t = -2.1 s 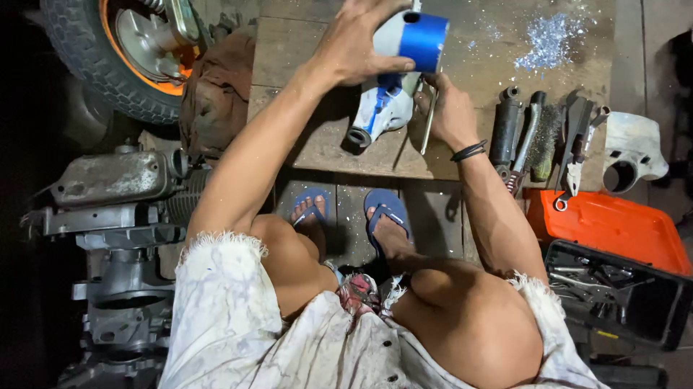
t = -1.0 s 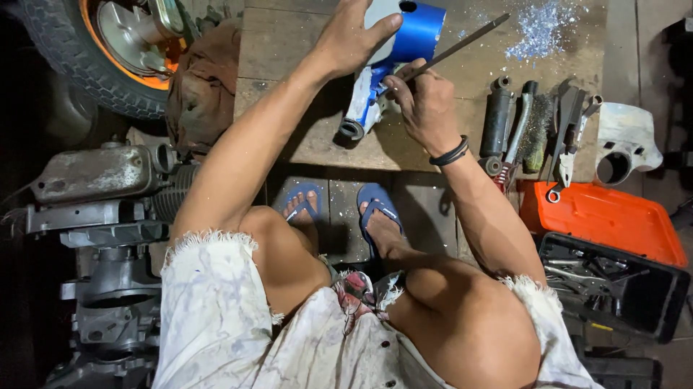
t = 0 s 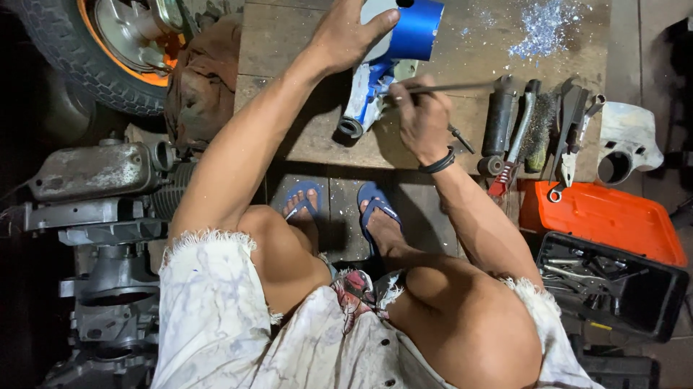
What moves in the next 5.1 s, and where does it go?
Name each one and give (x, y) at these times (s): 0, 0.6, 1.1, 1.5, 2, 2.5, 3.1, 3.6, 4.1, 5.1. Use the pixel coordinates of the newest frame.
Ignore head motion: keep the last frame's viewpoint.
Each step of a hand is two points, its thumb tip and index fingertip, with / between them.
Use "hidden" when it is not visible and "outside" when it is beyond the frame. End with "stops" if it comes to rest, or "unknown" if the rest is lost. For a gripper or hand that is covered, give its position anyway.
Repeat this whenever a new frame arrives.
blue and white scooter handlebar housing: (387, 54) (378, 51) (370, 51) stops
long thin metal scraper: (444, 89) (436, 81) (433, 79) (415, 65) (429, 74) (422, 70) (428, 80) (424, 64) (430, 74) (427, 89)
left hand: (395, 13)/outside (384, 13)/outside (373, 13)/outside (369, 12)/outside (367, 10)/outside (370, 12)/outside (373, 12)/outside stops
right hand: (392, 86)/(400, 90) (384, 86)/(390, 89) (377, 78)/(384, 82) (369, 79)/(376, 81) (378, 71)/(382, 76) (373, 76)/(381, 81) (375, 77)/(379, 81) (374, 74)/(380, 78) (380, 73)/(382, 76) (372, 80)/(382, 86)

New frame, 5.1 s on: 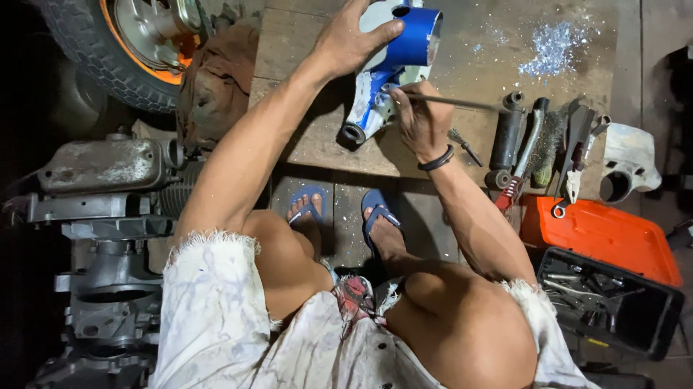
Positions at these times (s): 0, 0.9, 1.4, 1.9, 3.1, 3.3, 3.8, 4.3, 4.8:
long thin metal scraper: (444, 100) (445, 87) (443, 74) (453, 92) (468, 94) (478, 92) (461, 93) (458, 84) (448, 94)
right hand: (390, 89)/(399, 95) (397, 81)/(405, 90) (394, 80)/(403, 88) (398, 82)/(402, 93) (415, 87)/(416, 94) (421, 85)/(420, 91) (410, 84)/(413, 91) (400, 86)/(406, 91) (400, 90)/(403, 93)

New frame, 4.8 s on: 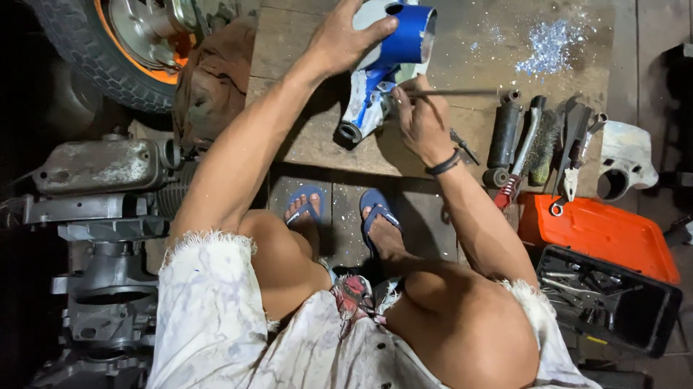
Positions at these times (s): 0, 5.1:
blue and white scooter handlebar housing: (384, 59) (403, 65)
long thin metal scraper: (444, 93) (436, 151)
left hand: (393, 24)/outside (426, 29)/outside
right hand: (397, 90)/(400, 93) (403, 113)/(403, 112)

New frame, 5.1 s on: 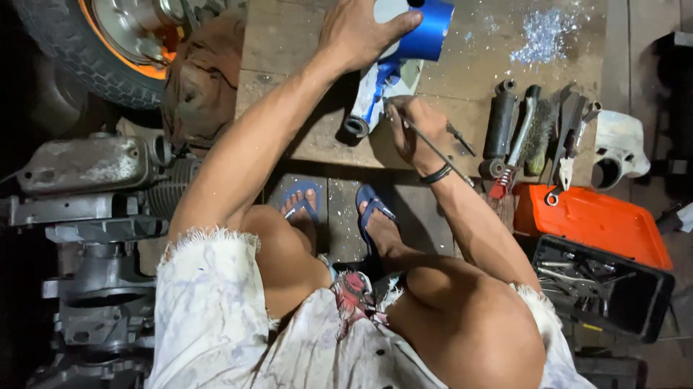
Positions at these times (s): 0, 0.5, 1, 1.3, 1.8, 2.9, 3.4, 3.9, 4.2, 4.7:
blue and white scooter handlebar housing: (394, 56) (394, 54) (394, 53) (392, 54) (387, 53) (397, 28) (383, 32) (371, 36) stops
long thin metal scraper: (429, 143) (420, 141) (419, 125) (451, 130) (452, 139) (416, 137) (453, 124) (416, 131) (410, 129) (402, 132)
right hand: (395, 105)/(395, 104) (389, 107)/(390, 107) (389, 96)/(396, 99) (428, 89)/(425, 82) (427, 108)/(404, 106) (396, 96)/(400, 92) (431, 83)/(431, 79) (392, 91)/(396, 91) (388, 90)/(393, 96) (383, 91)/(391, 94)

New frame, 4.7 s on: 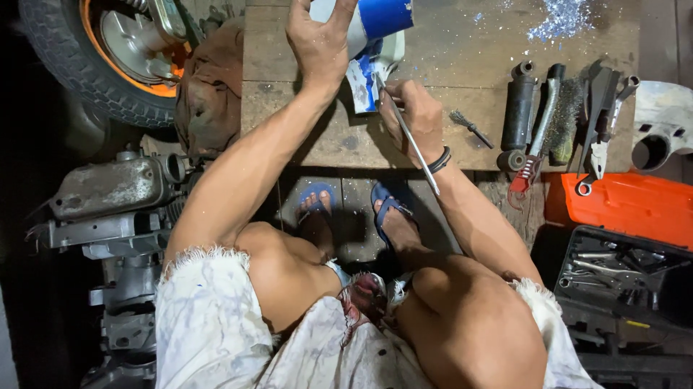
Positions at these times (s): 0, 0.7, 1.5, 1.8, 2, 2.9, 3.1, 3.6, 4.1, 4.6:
long thin metal scraper: (408, 134) (409, 132) (405, 128) (407, 126) (408, 129) (406, 125) (410, 123) (410, 124) (414, 118) (414, 116)
right hand: (384, 93)/(393, 96) (382, 92)/(392, 98) (377, 90)/(389, 91) (378, 88)/(386, 85) (379, 89)/(392, 93) (380, 85)/(390, 88) (382, 85)/(393, 88) (382, 82)/(391, 85) stops

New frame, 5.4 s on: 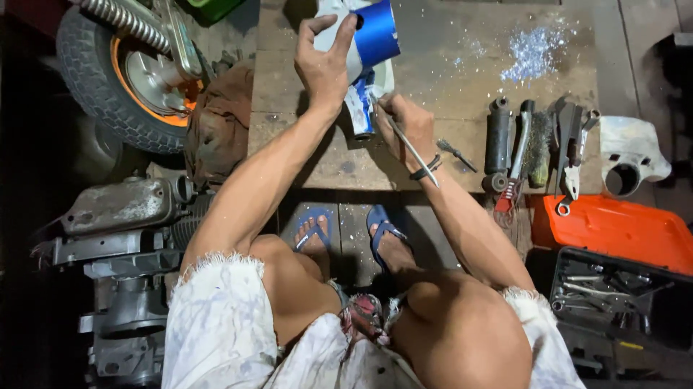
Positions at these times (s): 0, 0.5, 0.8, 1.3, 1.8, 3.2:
left hand: (348, 26)/(336, 24) (354, 25)/(341, 23) (357, 27)/(343, 27) (355, 28)/(341, 27) (350, 27)/(338, 25) (351, 15)/(345, 11)

